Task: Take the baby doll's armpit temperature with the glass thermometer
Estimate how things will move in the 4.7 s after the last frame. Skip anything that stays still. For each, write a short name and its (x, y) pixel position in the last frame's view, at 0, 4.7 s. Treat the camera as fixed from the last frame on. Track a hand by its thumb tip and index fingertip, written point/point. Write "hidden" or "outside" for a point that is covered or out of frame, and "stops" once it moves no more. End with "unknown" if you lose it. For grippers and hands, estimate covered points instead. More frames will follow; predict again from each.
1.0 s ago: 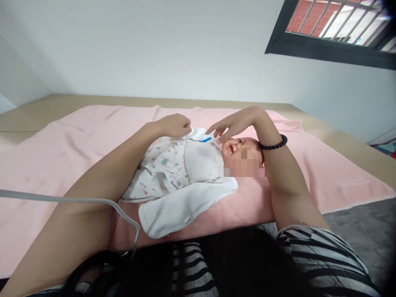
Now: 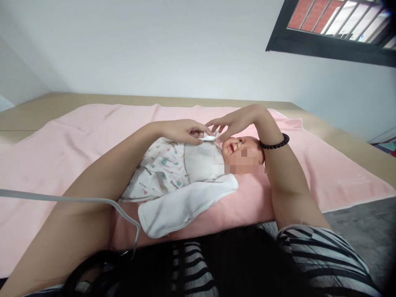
white patterned baby jacket: (183, 185) (182, 175)
left hand: (202, 145)/(211, 141) (192, 143)/(185, 137)

